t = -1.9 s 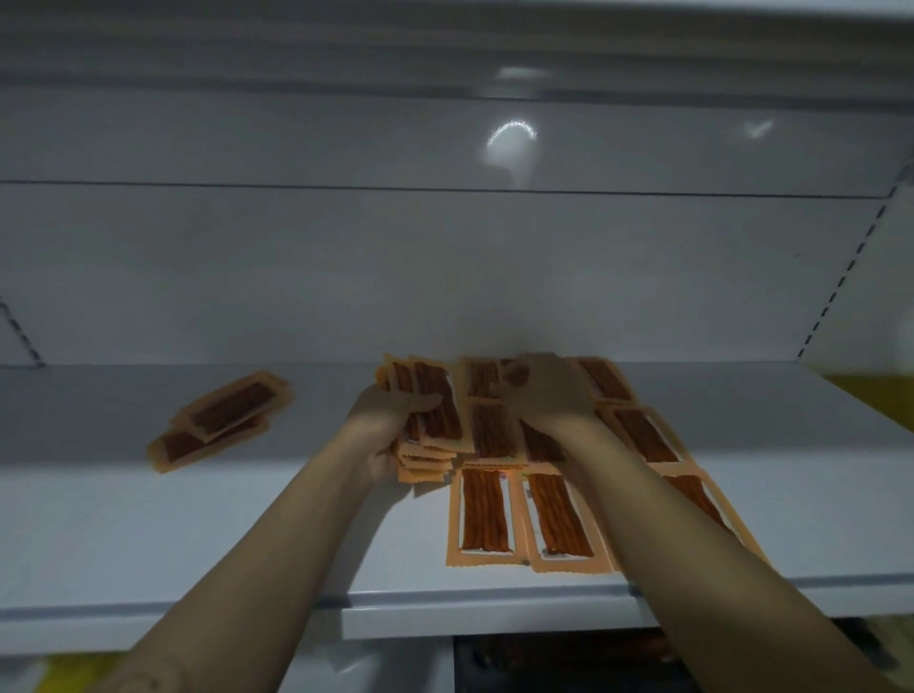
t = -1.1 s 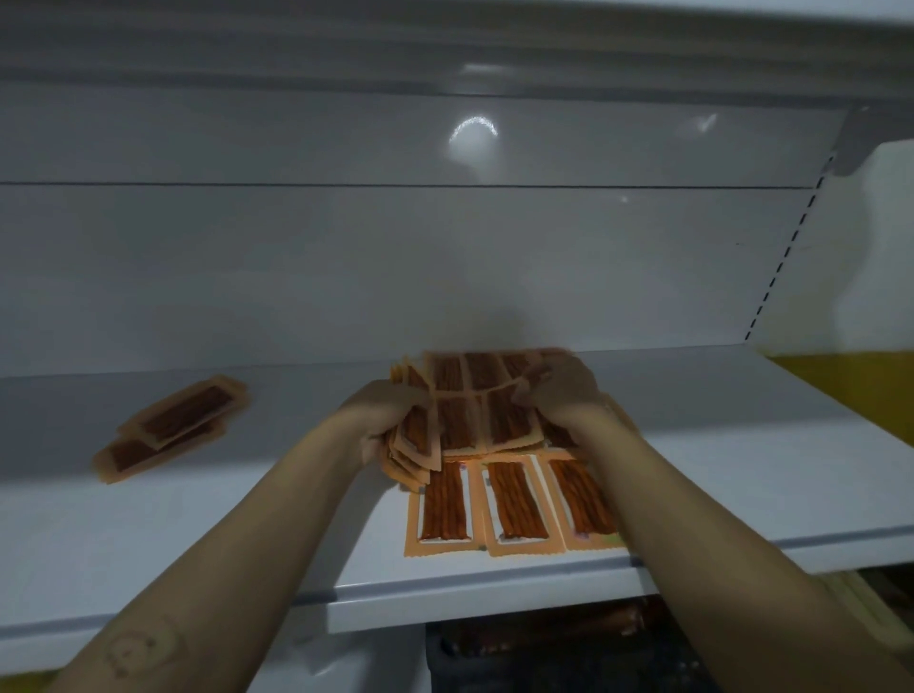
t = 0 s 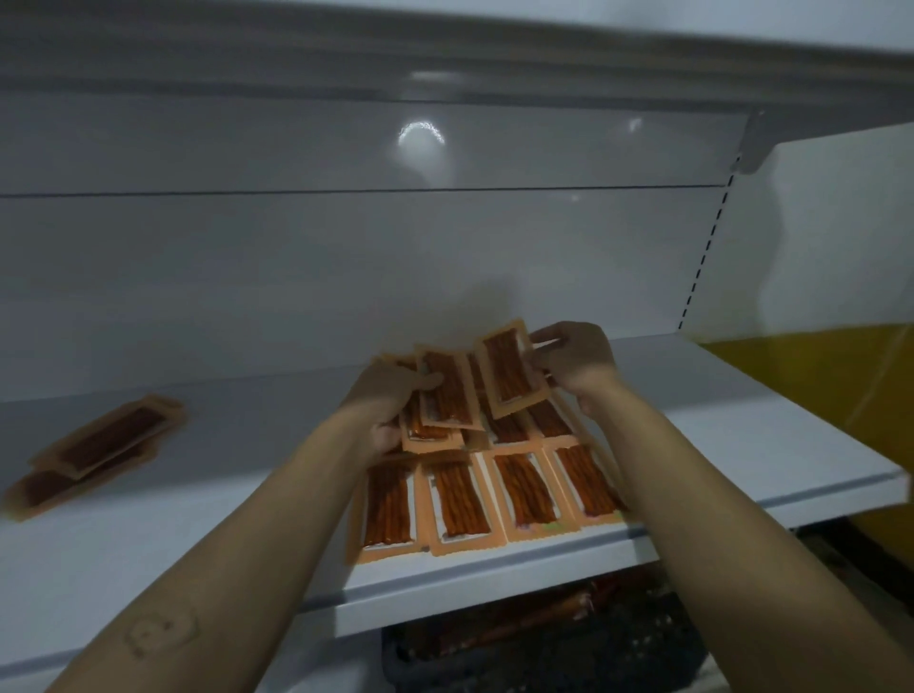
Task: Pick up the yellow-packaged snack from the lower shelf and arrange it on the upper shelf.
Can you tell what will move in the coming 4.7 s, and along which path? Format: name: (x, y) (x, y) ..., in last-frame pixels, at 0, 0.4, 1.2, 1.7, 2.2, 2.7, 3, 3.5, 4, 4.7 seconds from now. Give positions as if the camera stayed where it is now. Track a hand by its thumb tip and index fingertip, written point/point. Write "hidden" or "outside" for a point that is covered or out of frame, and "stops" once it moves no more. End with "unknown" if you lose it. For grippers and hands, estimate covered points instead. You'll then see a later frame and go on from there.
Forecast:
stack of orange snack packets: (437, 403) (420, 408) (453, 407) (431, 416) (369, 465) (403, 499) (401, 496) (394, 503) stops
orange snack packet: (508, 367) (500, 413) stops
orange snack packet: hidden (425, 397) (554, 399) (551, 408) stops
orange snack packet: hidden hidden hidden (450, 409) (468, 447) (467, 487) (459, 488) stops
small pile of orange snack packets: (97, 454) (97, 454) (97, 454) (97, 454) (97, 454) (97, 454) (97, 454) (97, 454) (97, 454) (77, 442)
left hand: (439, 387)/(449, 374) (418, 399)/(421, 388) (457, 388)/(470, 371) (453, 387)/(458, 373) (384, 418)/(385, 416) (407, 450)/(383, 437) (419, 513)/(399, 470) (396, 510)/(388, 460) (166, 479)/(162, 441) (67, 484)/(91, 430)
right hand: (527, 363)/(528, 349) (514, 396)/(518, 396) (549, 390)/(567, 385) (502, 354)/(513, 370) (464, 423)/(466, 405) (459, 454)/(476, 428) (440, 502)/(438, 467) (425, 486)/(434, 447) (172, 487)/(195, 428) (104, 441)/(133, 438)

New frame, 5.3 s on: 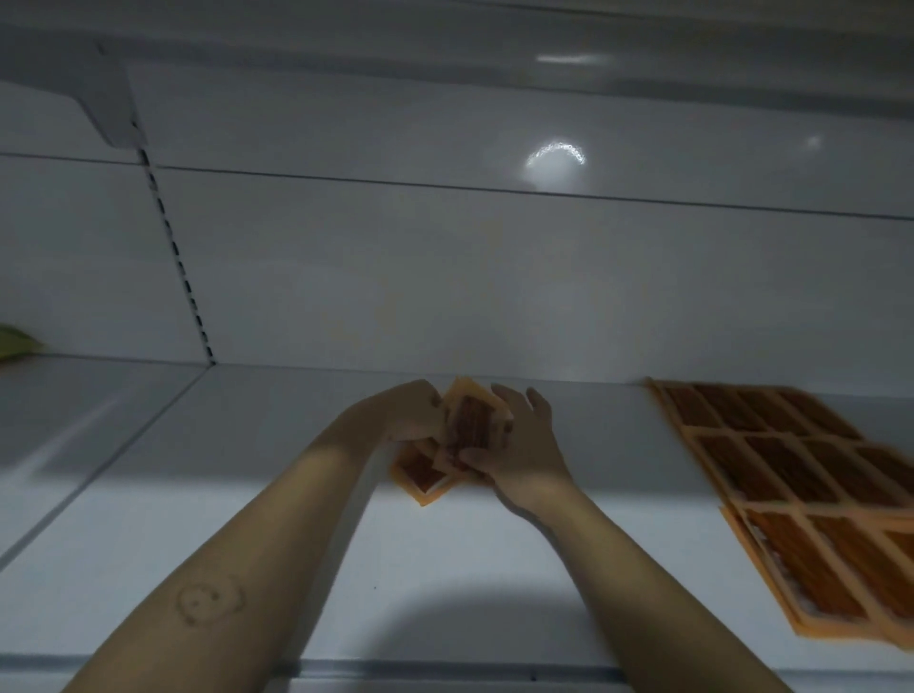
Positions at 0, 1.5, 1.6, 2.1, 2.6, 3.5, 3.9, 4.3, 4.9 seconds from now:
small pile of orange snack packets: (457, 433) (577, 409) (634, 421) (885, 518) outside outside outside (876, 456) (705, 384)
orange snack packet: hidden (618, 385) (691, 404) outside outside stops
orange snack packet: hidden hidden hidden hidden hidden outside outside (886, 419) (751, 396)
left hand: (440, 444)/(435, 437) (609, 411)/(594, 383) (665, 428)/(657, 397) (894, 503)/(887, 477) outside outside outside (873, 461)/(869, 400) (718, 379)/(683, 356)
right hand: (458, 463)/(486, 390) (599, 405)/(593, 352) (673, 421)/(675, 350) outside outside/(904, 494) outside outside (894, 418)/(894, 410) (756, 378)/(761, 385)

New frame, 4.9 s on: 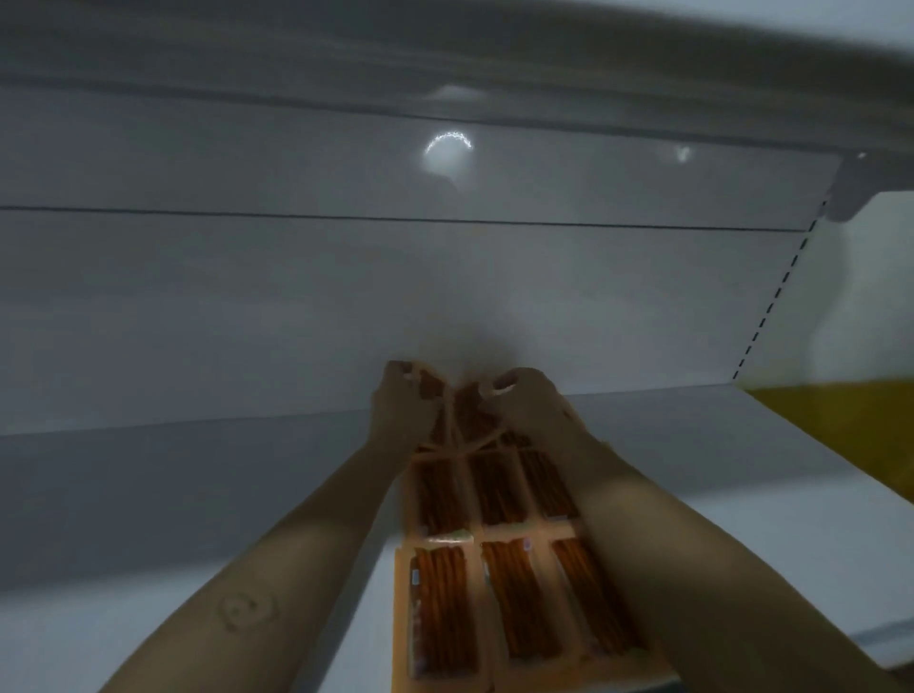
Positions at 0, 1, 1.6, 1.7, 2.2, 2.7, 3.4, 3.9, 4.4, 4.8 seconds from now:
small pile of orange snack packets: (428, 404) (427, 425) stops
left hand: (442, 397)/(417, 375) (415, 440)/(403, 399) outside outside unknown
right hand: (482, 392)/(486, 398) (439, 434)/(451, 376) (23, 580)/(49, 425) outside unknown

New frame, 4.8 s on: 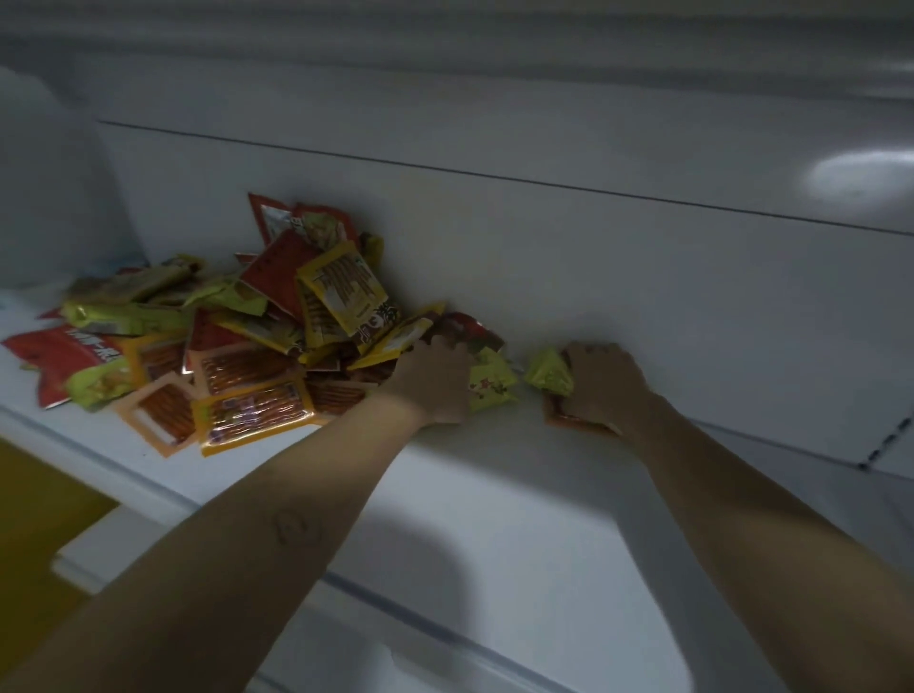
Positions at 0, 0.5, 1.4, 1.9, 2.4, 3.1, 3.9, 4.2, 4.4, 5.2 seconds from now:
yellow snack pack: (450, 386) (456, 394) (468, 396) (692, 475) outside outside outside outside outside outside
yellow snack pack: (483, 383) (483, 392) (476, 366) (709, 451) outside outside outside outside outside outside
yellow snack pack: (560, 374) (568, 375) (598, 385) (850, 517) outside outside outside outside outside outside
yellow snack pack: (586, 386) (602, 387) (619, 415) (880, 560) outside outside outside outside outside outside
left hand: (461, 405)/(458, 352) (472, 426)/(463, 355) (533, 385)/(455, 334) (713, 470)/(688, 439) outside outside outside outside outside outside
right hand: (551, 398)/(565, 360) (557, 395)/(565, 366) (572, 379)/(587, 352) (808, 479)/(822, 476) outside outside outside outside outside outside

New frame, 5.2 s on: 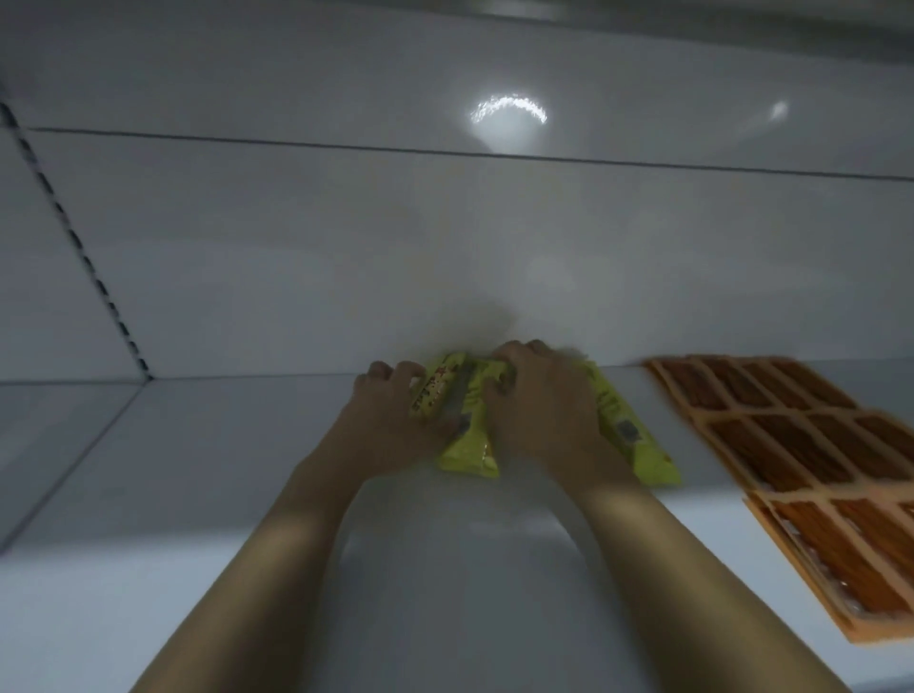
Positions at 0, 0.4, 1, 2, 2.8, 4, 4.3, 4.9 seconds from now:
yellow snack pack: (434, 393) (431, 415) (408, 430) (439, 409) (441, 403) (443, 402) (442, 410) (443, 412)
yellow snack pack: (565, 408) (565, 408) (565, 408) (541, 388) (527, 423) (535, 409) (529, 419) (535, 414)
left hand: (464, 421)/(424, 368) (436, 401)/(416, 386) (432, 397)/(417, 394) (492, 430)/(484, 386) (507, 450)/(492, 384) (493, 432)/(497, 385) (493, 433)/(493, 385) (449, 412)/(439, 391)
right hand: (486, 375)/(494, 356) (444, 418)/(470, 380) (457, 401)/(471, 384) (503, 406)/(465, 387) (539, 400)/(535, 389) (529, 413)/(533, 370) (515, 408)/(512, 395) (523, 402)/(527, 368)

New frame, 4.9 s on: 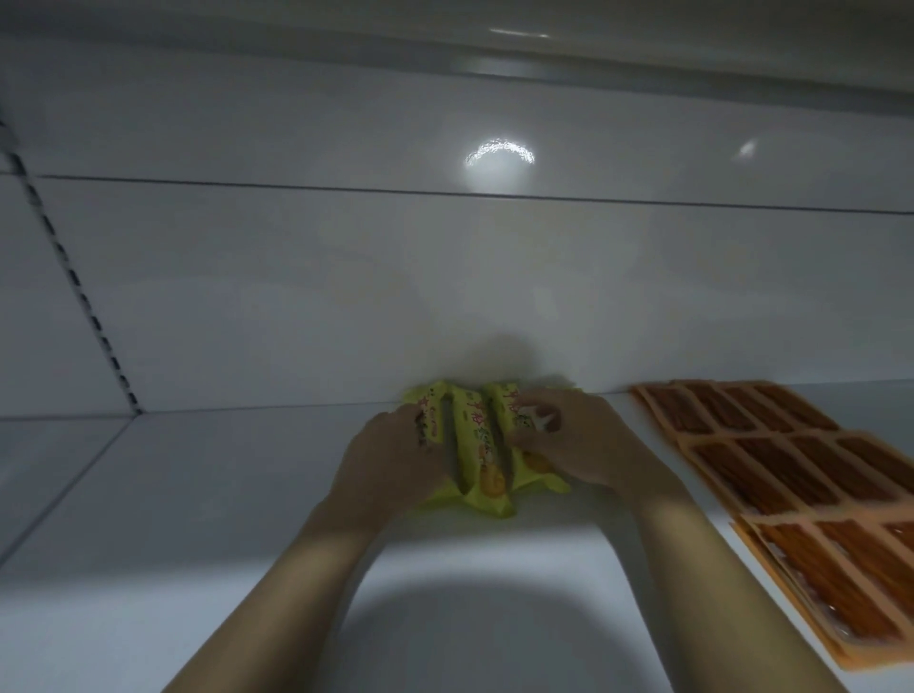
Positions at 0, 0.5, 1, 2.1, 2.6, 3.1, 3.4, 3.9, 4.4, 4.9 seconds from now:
yellow snack pack: (431, 440) (434, 433) (435, 436) (502, 431) (524, 431) (543, 433) (564, 441) (561, 447) (530, 473) hidden
yellow snack pack: (480, 447) (484, 452) (481, 447) (537, 441) (552, 432) (571, 431) (598, 438) (603, 449) (584, 467) hidden
yellow snack pack: (523, 440) (534, 437) (534, 437) (570, 437) (579, 424) (602, 427) (621, 437) (642, 443) (634, 470) hidden
yellow snack pack: (603, 438) (605, 429) (590, 451) (614, 443) (620, 426) (652, 430) (664, 430) (702, 442) (673, 465) hidden
left hand: (437, 440)/(427, 419) (502, 459)/(476, 400) (476, 448)/(454, 409) (529, 440)/(508, 388) (569, 466)/(545, 408) (572, 468)/(550, 407) (626, 474)/(602, 404) (583, 485)/(562, 405) (1, 614)/outside unknown
right hand: (510, 428)/(514, 395) (594, 405)/(600, 381) (556, 407)/(555, 408) (558, 405)/(565, 390) (561, 418)/(552, 396) (570, 422)/(574, 385) (618, 462)/(604, 416) (598, 443)/(591, 387) (107, 551)/(113, 405) unknown

